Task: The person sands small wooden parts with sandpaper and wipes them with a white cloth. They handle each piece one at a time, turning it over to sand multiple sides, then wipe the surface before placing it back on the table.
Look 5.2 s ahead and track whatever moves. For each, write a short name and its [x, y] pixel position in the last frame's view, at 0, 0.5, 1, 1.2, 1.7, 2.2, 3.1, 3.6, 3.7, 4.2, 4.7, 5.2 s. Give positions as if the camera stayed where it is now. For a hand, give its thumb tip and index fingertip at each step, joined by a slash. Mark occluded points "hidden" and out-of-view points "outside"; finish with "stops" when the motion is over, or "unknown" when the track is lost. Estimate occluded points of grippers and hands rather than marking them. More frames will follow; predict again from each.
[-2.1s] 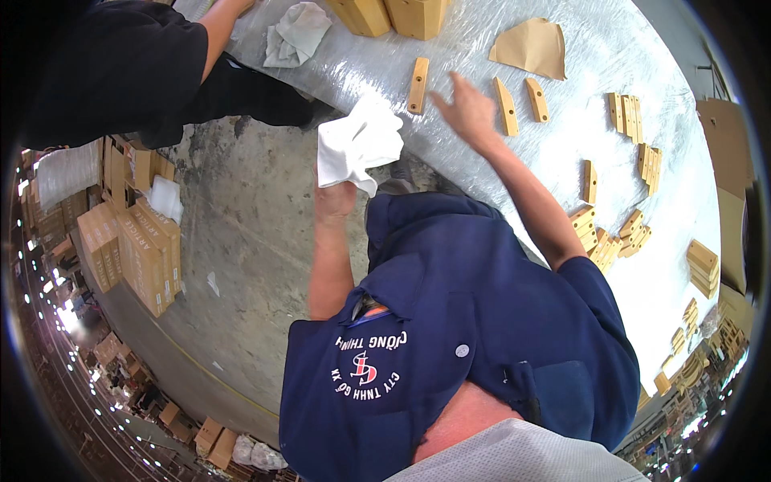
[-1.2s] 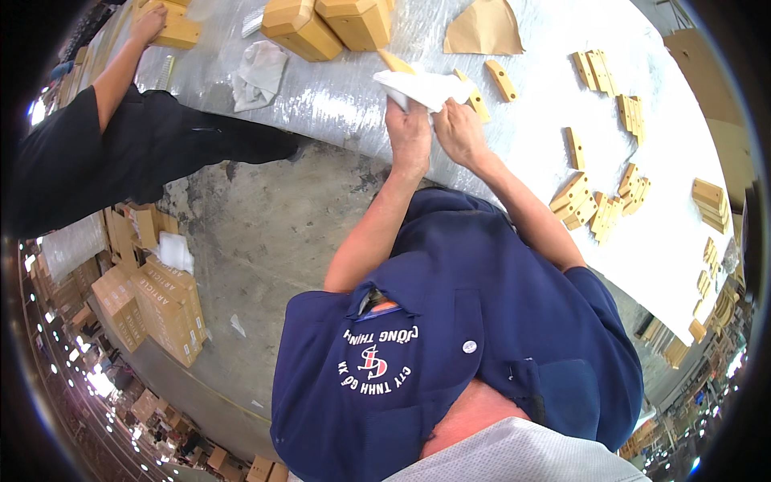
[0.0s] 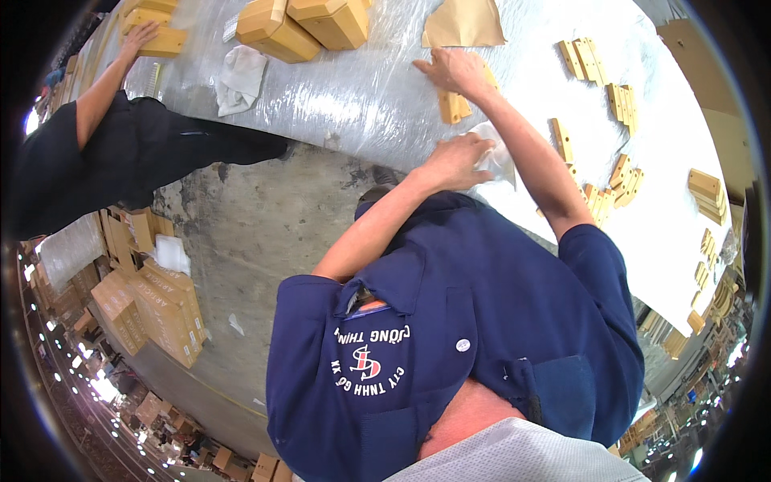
white cloth: [495, 153] [484, 145] [484, 145] [484, 145] [484, 145] [484, 145] [481, 134] [493, 78] [463, 52] [395, 28] [363, 33] [356, 62]
small drilled wooden piece: [448, 106] [431, 83] [350, 94] [330, 96] [326, 97] [321, 92] [291, 89] stops
small drilled wooden piece: [463, 104] [463, 104] [358, 96] [339, 103] [334, 98] [332, 96] [301, 93] stops
small drilled wooden piece: [488, 75] [465, 82] [379, 99] [361, 93] [361, 98] [342, 104] [311, 99] stops
small drilled wooden piece: [563, 141] [563, 141] [563, 141] [563, 141] [563, 141] [563, 141] [529, 80] [480, 81] [469, 82] [409, 90] [394, 100] hidden
left hand: [486, 165]/[477, 146] [444, 106]/[425, 89] [363, 116]/[351, 95] [335, 114]/[325, 95] [349, 127]/[335, 112] [345, 120]/[317, 98] [508, 174]/[519, 153] [498, 95]/[483, 64] [475, 66]/[458, 44] [386, 25]/[393, 23] [371, 23]/[372, 15] [419, 58]/[383, 23]
right hand: [419, 60]/[439, 58] [466, 100]/[474, 86] [378, 117]/[389, 103] [360, 110]/[371, 102] [360, 112]/[374, 114] [480, 96]/[478, 85] [538, 75]/[511, 58] [490, 74]/[476, 61] [469, 70]/[457, 64] [430, 61]/[407, 55] [407, 66]/[394, 61] [421, 16]/[398, 14]

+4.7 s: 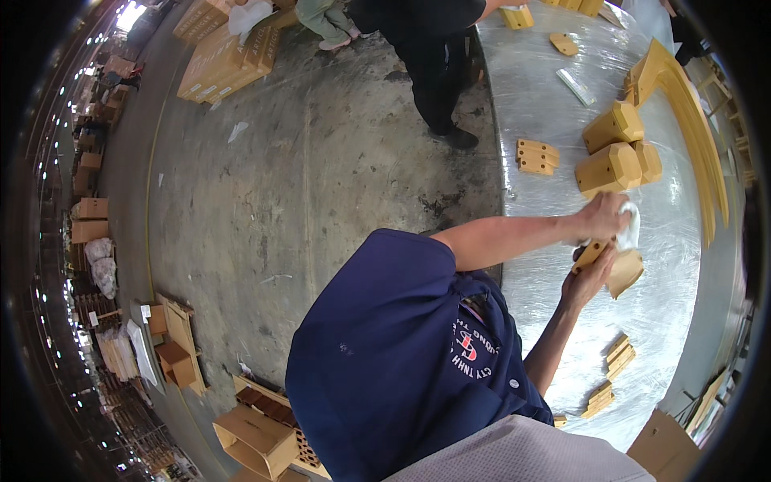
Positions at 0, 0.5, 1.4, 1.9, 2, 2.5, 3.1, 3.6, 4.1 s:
white cloth: [628, 225] [626, 237] [636, 214] [558, 164] [534, 165] [482, 166] [521, 204] [573, 341] [603, 371]
small drilled wooden piece: [590, 254] hidden hidden [553, 250] [552, 252] [535, 189] [539, 183] stops
small drilled wooden piece: [532, 379] [532, 379] [532, 379] [532, 379] [532, 379] [532, 379] [532, 379] [539, 381] [560, 353]
left hand: [626, 221]/[627, 217] [617, 262]/[636, 237] [632, 248]/[645, 229] [546, 136]/[547, 134] [516, 138]/[519, 138] [469, 153]/[472, 151] [504, 183]/[508, 184] [555, 307]/[557, 305] [595, 288]/[599, 285]
right hand: [605, 252]/[600, 239] [633, 249]/[628, 231] [638, 236]/[627, 218] [560, 243]/[554, 240] [555, 244]/[550, 243] [545, 176]/[555, 197] [551, 252]/[563, 253] [519, 369]/[531, 383] [552, 354]/[562, 355]

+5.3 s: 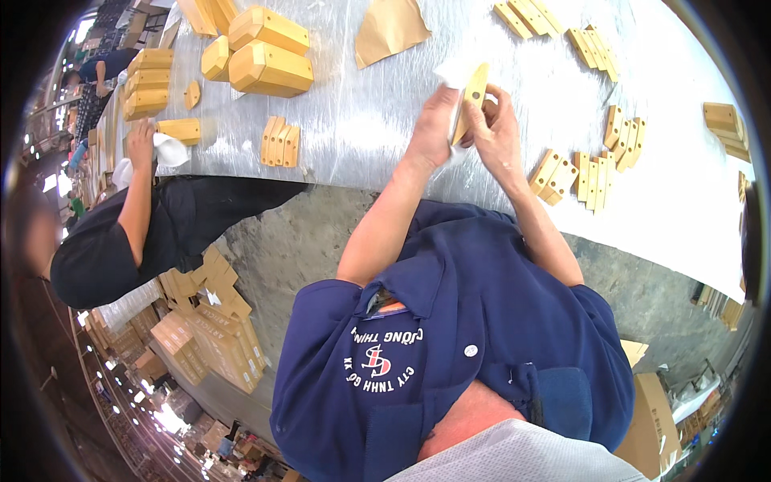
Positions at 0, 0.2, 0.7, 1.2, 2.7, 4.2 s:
white cloth: [454, 77] [473, 90] [443, 181] [467, 87] [347, 179] [393, 179]
small drilled wooden piece: [471, 102] [488, 115] [493, 91] [431, 53] [339, 142] [336, 139]
small drilled wooden piece: [543, 171] [543, 171] [543, 171] [543, 171] [543, 171] [507, 141]
left hand: [452, 85]/[479, 82] [475, 108]/[481, 92] [477, 126]/[483, 115] [495, 130]/[491, 102] [343, 159]/[325, 156] [369, 174]/[366, 159]
right hand: [472, 103]/[477, 91] [481, 101]/[473, 92] [488, 78]/[479, 73] [495, 85]/[474, 85] [550, 174]/[546, 151] [526, 150]/[528, 141]

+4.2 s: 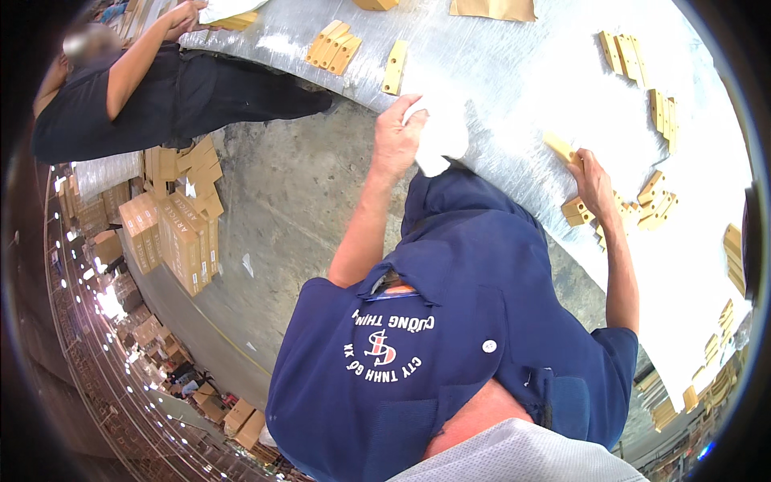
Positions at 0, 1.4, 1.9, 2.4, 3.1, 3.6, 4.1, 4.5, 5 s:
white cloth: [440, 130] [508, 59] [491, 43] [496, 54] [451, 115] stops
brown sandpaper sheet: [494, 8] [494, 8] [494, 8] [494, 8] outside [558, 105] [561, 119] [545, 85] [553, 93]
small drilled wooden piece: [560, 148] [473, 10] [456, 99] [477, 87] [560, 115] [571, 131] stops
left hand: [421, 114]/[423, 99] [536, 104]/[537, 70] [476, 15]/[487, 10] [496, 74]/[506, 58] [508, 21]/outside [549, 137]/[558, 120] [550, 140]/[557, 122] [543, 130]/[550, 114] [548, 130]/[554, 113]
right hand: [568, 166]/[574, 160] [523, 73]/[504, 65] [527, 95]/[509, 75] [542, 82]/[509, 72] [555, 129]/[557, 127] [544, 143]/[554, 135] [539, 143]/[553, 130] [532, 145]/[551, 130] [529, 143]/[549, 131]

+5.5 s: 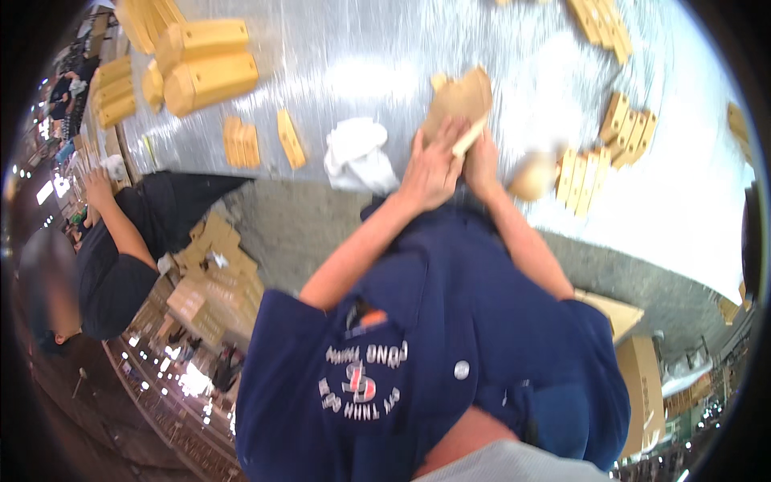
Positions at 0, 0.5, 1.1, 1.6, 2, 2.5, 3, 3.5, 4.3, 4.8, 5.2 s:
brown sandpaper sheet: [459, 106] [383, 22] [383, 22] [383, 22] [383, 7] [449, 92] [436, 58] [453, 77] [466, 102] [381, 26] [378, 31]
small drilled wooden piece: [441, 84] [460, 131] [419, 202] [393, 201] [448, 109] [436, 70] [463, 114] [457, 98] [448, 72] [449, 115] [383, 173]
left hand: [458, 146]/[466, 116] [440, 88]/[409, 34] [400, 157]/[407, 160] [377, 151]/[382, 139] [424, 47]/[401, 16] [467, 124]/[464, 93] [463, 97]/[462, 68] [465, 107]/[465, 79] [474, 129]/[481, 102] [413, 86]/[384, 29] [410, 161]/[372, 104]
right hand: [458, 142]/[468, 118] [459, 153]/[479, 120] [433, 203]/[423, 180] [411, 174]/[395, 174] [461, 101]/[452, 88] [470, 89]/[458, 79] [473, 87]/[448, 79] [470, 88]/[451, 79] [474, 87]/[458, 79] [475, 101]/[445, 86] [423, 140]/[394, 126]

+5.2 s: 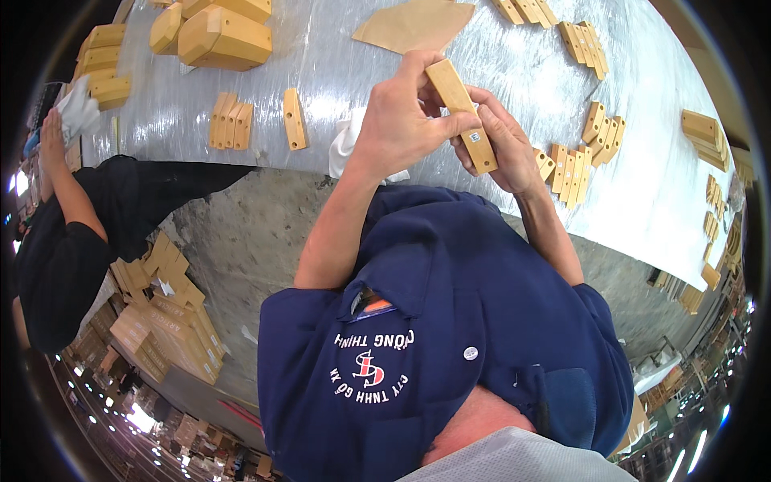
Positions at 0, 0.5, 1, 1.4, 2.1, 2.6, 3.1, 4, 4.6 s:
white cloth: [349, 146] [349, 146] [391, 102] [417, 40] [330, 211] [354, 198] [439, 116] [394, 153] [440, 100]
small drilled wooden piece: [461, 116] [456, 120] [454, 91] [449, 102] [314, 117] [304, 122] stops
small drilled wooden piece: [537, 160] [537, 160] [537, 160] [537, 160] [537, 160] [537, 160] [525, 155] [463, 114] [460, 143]
left hand: [477, 116]/[444, 64] [423, 72]/[426, 80] [403, 101]/[397, 84] [413, 26]/[412, 25] [316, 190]/[314, 184] [350, 182]/[348, 175] [443, 119]/[446, 104] [364, 145]/[397, 125] [401, 73]/[409, 71]
right hand: [489, 100]/[451, 92] [475, 101]/[441, 100] [472, 84]/[447, 74] [463, 93]/[444, 81] [310, 123]/[316, 96] [493, 109]/[500, 93] [513, 169]/[524, 151] [474, 102]/[462, 68] [466, 102]/[444, 96]

